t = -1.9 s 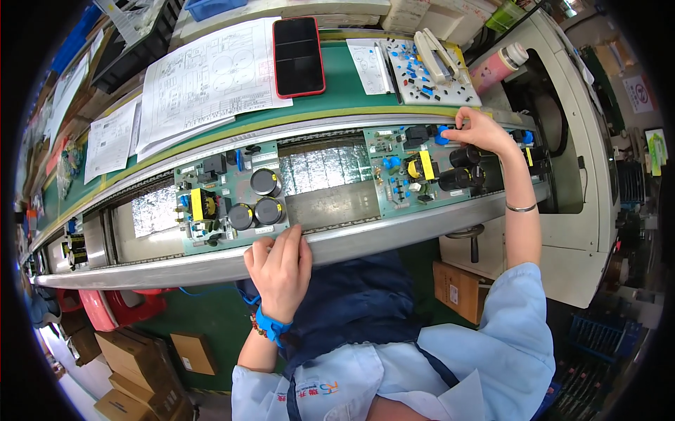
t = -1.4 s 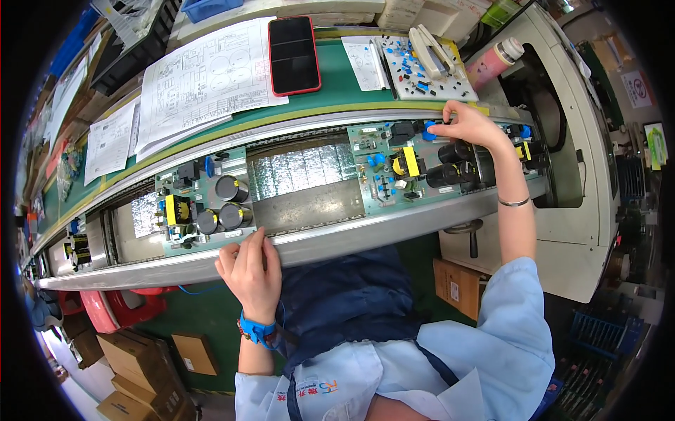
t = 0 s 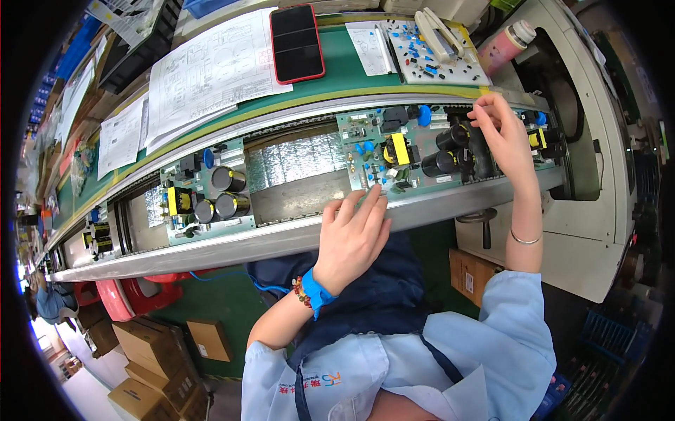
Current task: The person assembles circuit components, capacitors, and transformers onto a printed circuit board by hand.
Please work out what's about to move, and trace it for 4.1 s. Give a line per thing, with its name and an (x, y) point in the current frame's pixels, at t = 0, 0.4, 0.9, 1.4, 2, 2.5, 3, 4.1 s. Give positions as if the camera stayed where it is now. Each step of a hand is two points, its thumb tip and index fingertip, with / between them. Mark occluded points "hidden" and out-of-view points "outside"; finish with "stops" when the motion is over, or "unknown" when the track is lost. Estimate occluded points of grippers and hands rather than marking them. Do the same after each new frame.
green circuit board with yellow transformer: (399, 151) (408, 149) (423, 147) (426, 145) (497, 143) stops
left hand: (384, 221)/(383, 198) (396, 214)/(394, 191) (410, 209)/(413, 188) (366, 228)/(374, 208) (217, 247)/(202, 238) (192, 233)/(168, 223) (193, 232)/(171, 220) (169, 235)/(151, 225)
right hand: (476, 109)/(479, 108) (491, 135)/(491, 133) (494, 152)/(491, 148) (490, 174)/(484, 165) (488, 152)/(490, 136) (243, 112)/(242, 100) (241, 117)/(244, 111) (534, 149)/(544, 137)

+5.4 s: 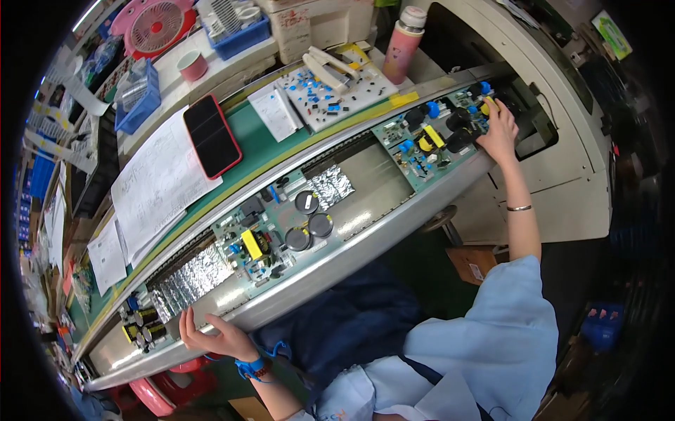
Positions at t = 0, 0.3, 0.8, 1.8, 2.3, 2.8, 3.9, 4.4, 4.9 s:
green circuit board with yellow transformer: (276, 232) (276, 232) (276, 232) (276, 232) (284, 224) (302, 215) (342, 191) (313, 209) (283, 228)
green circuit board with yellow transformer: (141, 324) (141, 324) (141, 324) (141, 324) (141, 324) (141, 324) (141, 324) (141, 324) (183, 289)
left hand: (203, 318)/(186, 311) (209, 311)/(192, 302) (203, 315)/(189, 307) (209, 312)/(194, 302) (266, 301)/(260, 289) (335, 270)/(327, 251) (345, 247)/(339, 226) (284, 282)/(273, 268) (255, 293)/(238, 285)
right hand: (481, 136)/(486, 99) (505, 123)/(512, 90) (497, 103)/(495, 92) (356, 224)/(320, 206) (350, 216)/(315, 212) (352, 215)/(324, 205) (422, 166)/(409, 159) (393, 186)/(378, 183) (368, 204)/(350, 197)

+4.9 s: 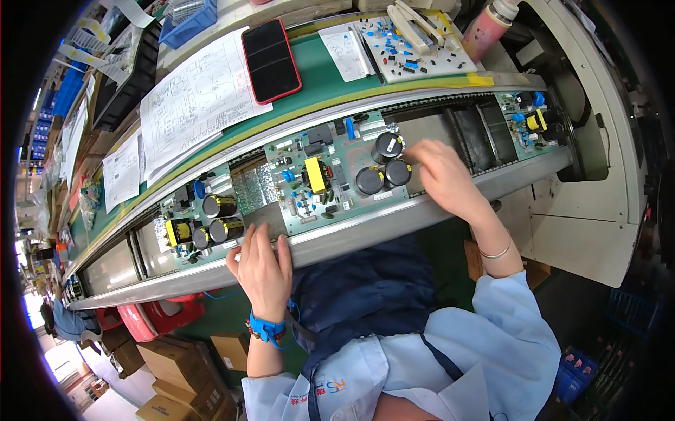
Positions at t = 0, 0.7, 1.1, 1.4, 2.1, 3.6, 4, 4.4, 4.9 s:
green circuit board with yellow transformer: (335, 173) (455, 140) stops
green circuit board with yellow transformer: (199, 219) (175, 230) (163, 235) (227, 213) stops
left hand: (279, 238)/(264, 225) (245, 241)/(229, 233) (227, 246)/(216, 239) (250, 250)/(243, 234) (261, 243)/(262, 229) (262, 247)/(267, 234) stops
right hand: (424, 172)/(407, 160) (406, 169)/(400, 124) (390, 183)/(377, 143) (390, 187)/(368, 167) (445, 115)/(436, 96) (441, 105)/(465, 103) (460, 89)/(475, 89) (435, 104)/(437, 100) (429, 95)/(428, 97)

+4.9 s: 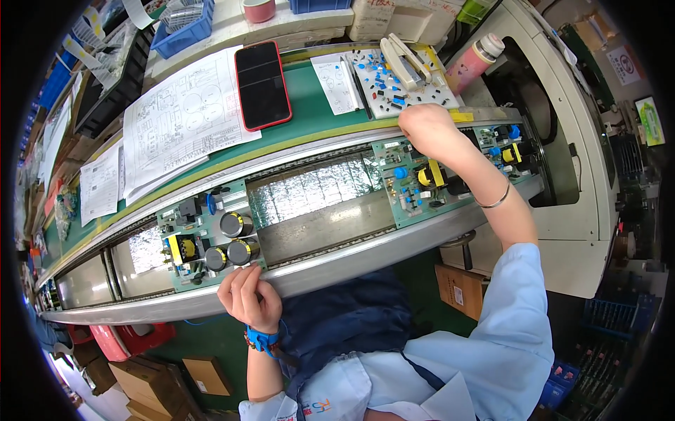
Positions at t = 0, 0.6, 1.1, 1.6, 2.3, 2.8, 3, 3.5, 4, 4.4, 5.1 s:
green circuit board with yellow transformer: (209, 237) (209, 237) (209, 237) (209, 237) (209, 237) (209, 237) (209, 237) (253, 239) (325, 211) stops
left hand: (250, 280)/(257, 267) (251, 282)/(258, 270) (261, 276)/(263, 266) (263, 273)/(264, 265) (263, 276)/(266, 268) (262, 297)/(263, 289) (271, 290)/(269, 277) (289, 280)/(288, 266) (247, 278)/(234, 264) (238, 272)/(230, 257) (239, 272)/(233, 257)
right hand: (413, 131)/(412, 132) (421, 130)/(422, 132) (334, 131)/(333, 127) (230, 170)/(229, 161) (301, 187)/(301, 178) (325, 194)/(325, 175) (348, 183)/(355, 173) (397, 190)/(401, 186) (482, 194)/(488, 183) (508, 163)/(526, 146) (511, 161)/(535, 138)

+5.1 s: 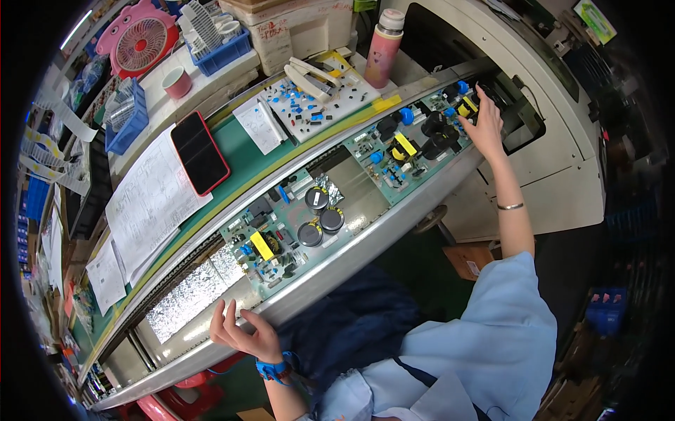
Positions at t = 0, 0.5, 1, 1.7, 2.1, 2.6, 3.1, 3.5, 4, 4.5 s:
green circuit board with yellow transformer: (283, 234) (283, 234) (283, 234) (283, 234) (288, 226) (313, 209) (240, 265) (221, 278) (229, 272) (226, 273)
left hand: (240, 313)/(230, 301) (244, 310)/(238, 298) (282, 294)/(277, 278) (313, 268)/(306, 251) (316, 259)/(307, 244) (303, 275)/(295, 255) (257, 301)/(247, 285) (251, 312)/(240, 299) (263, 309)/(247, 293) (268, 292)/(247, 272)
right hand: (463, 118)/(476, 86) (470, 123)/(475, 86) (488, 105)/(502, 84) (428, 136)/(428, 105) (397, 163)/(392, 138) (385, 159)/(374, 145) (323, 214)/(311, 190) (297, 247)/(282, 217) (301, 241)/(288, 213) (300, 251)/(275, 217)

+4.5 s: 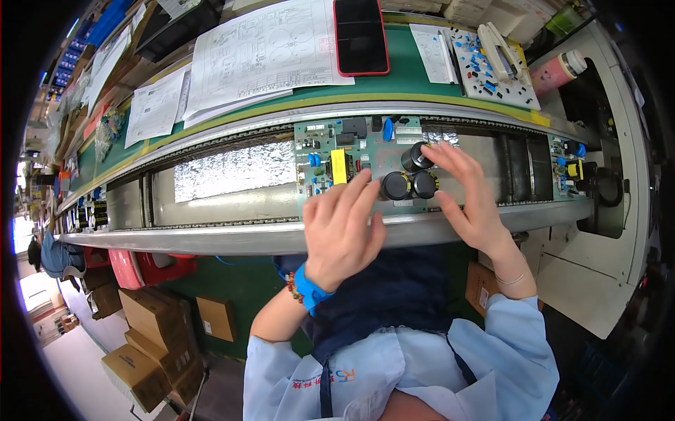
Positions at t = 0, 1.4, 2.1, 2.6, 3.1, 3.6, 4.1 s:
green circuit board with yellow transformer: (360, 166) (421, 153) stops
left hand: (370, 213)/(373, 179) (277, 93)/(284, 79) unknown
right hand: (437, 193)/(442, 144) (453, 134)/(449, 104) (464, 131)/(487, 121) (463, 137)/(489, 121) (486, 123)/(487, 118) (490, 134)/(488, 115) (472, 133)/(466, 109)

